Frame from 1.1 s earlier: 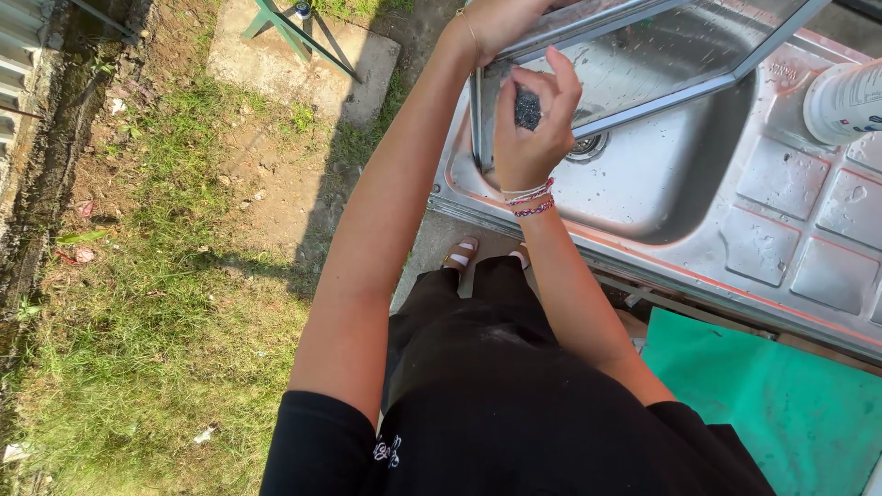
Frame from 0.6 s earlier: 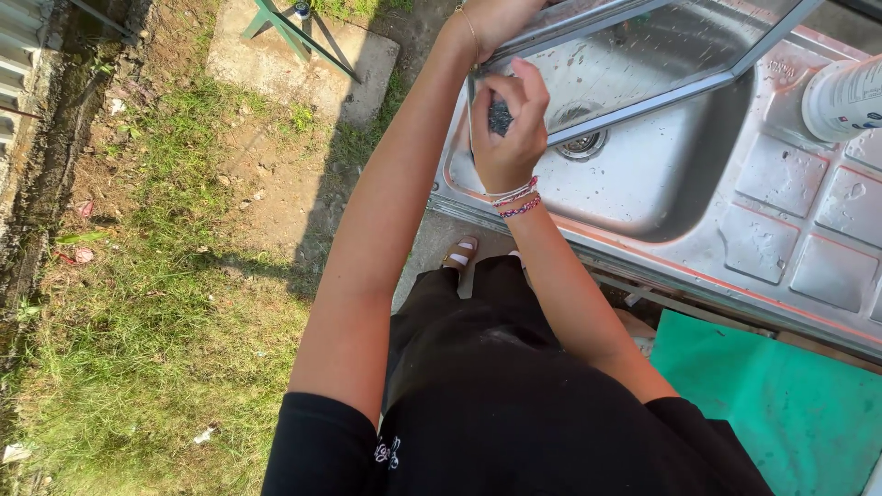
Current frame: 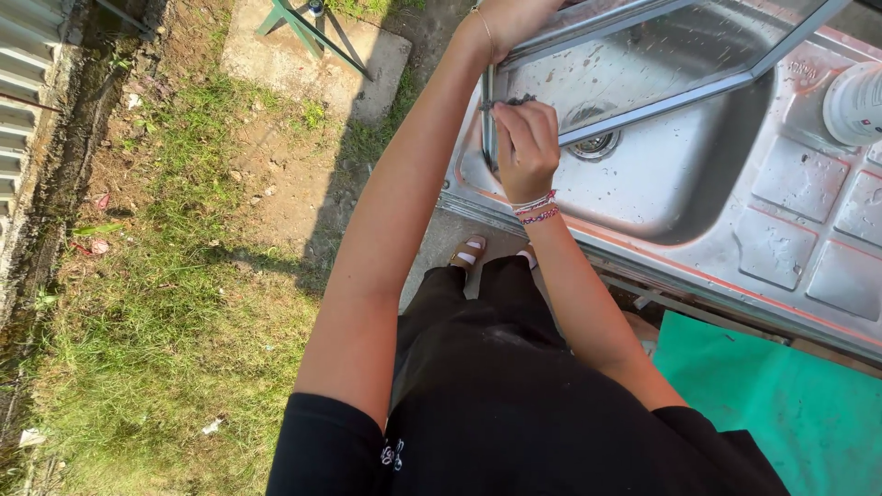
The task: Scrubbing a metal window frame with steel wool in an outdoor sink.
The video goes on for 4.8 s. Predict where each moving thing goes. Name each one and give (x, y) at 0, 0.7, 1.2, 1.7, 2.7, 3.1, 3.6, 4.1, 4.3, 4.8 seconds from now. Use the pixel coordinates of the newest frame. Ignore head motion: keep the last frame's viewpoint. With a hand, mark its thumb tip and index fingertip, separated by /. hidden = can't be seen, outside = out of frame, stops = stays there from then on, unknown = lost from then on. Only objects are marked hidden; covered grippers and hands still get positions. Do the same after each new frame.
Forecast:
metal window frame: (642, 62) (638, 66) (639, 64) (635, 61) (623, 60) (631, 66) (629, 67) (633, 70) (639, 74) (631, 73)
gray steel wool pad: (513, 113) (512, 134) (501, 105) (494, 129) (518, 126) (505, 103) (492, 126) (488, 118) (489, 112) (487, 129)
left hand: outside/(551, 17) outside/(557, 18) outside/(555, 15) (587, 8)/(565, 21) (590, 28)/(565, 32) (583, 29)/(547, 37) (567, 29)/(540, 21) (560, 36)/(542, 24) (565, 39)/(548, 25) (554, 36)/(531, 27)
right hand: (499, 110)/(501, 103) (511, 136)/(530, 122) (506, 114)/(501, 102) (496, 134)/(487, 123) (515, 131)/(511, 116) (507, 89)/(513, 76) (491, 121)/(490, 108) (487, 116)/(486, 98) (483, 97)/(490, 83) (484, 119)/(486, 108)

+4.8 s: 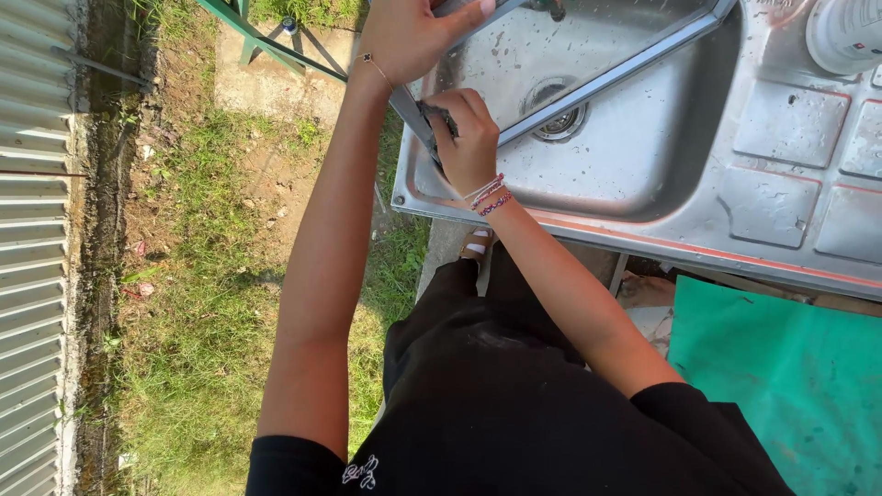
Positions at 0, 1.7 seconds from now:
metal window frame: (582, 34) outside
gray steel wool pad: (440, 123) outside
left hand: (488, 11)/(466, 3) outside/(380, 28)
right hand: (435, 113)/(433, 102) outside

